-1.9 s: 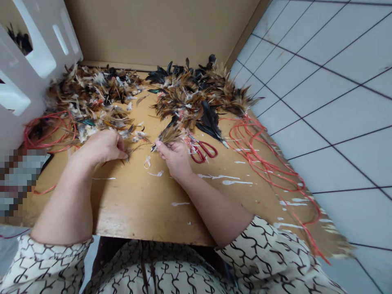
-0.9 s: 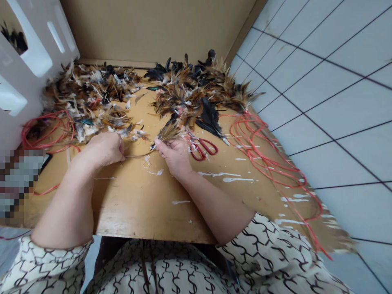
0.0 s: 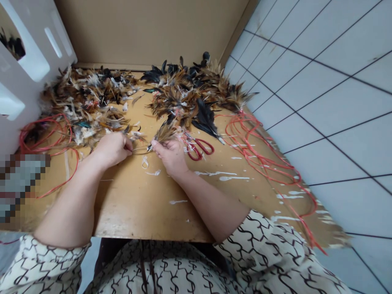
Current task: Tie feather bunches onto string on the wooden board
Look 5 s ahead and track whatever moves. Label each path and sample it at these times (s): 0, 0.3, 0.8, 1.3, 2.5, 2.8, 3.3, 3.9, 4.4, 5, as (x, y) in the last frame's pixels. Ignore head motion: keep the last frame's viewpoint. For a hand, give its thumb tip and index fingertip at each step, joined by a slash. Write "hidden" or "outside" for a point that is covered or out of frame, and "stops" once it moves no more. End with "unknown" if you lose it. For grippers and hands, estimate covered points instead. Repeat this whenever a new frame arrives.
slender brown feather: (140, 152) (141, 140) (142, 125) (151, 132) hidden hidden hidden hidden hidden hidden
small brown feather: hidden hidden hidden hidden (138, 158) (139, 158) (145, 139) (150, 140) hidden hidden
left hand: (129, 152)/(132, 156) (133, 147)/(134, 149) (148, 139)/(139, 138) (156, 147)/(145, 146) (139, 151)/(132, 154) (128, 167)/(127, 171) (139, 148)/(139, 149) (149, 149)/(147, 146) (157, 148)/(151, 153) (154, 150)/(151, 152)

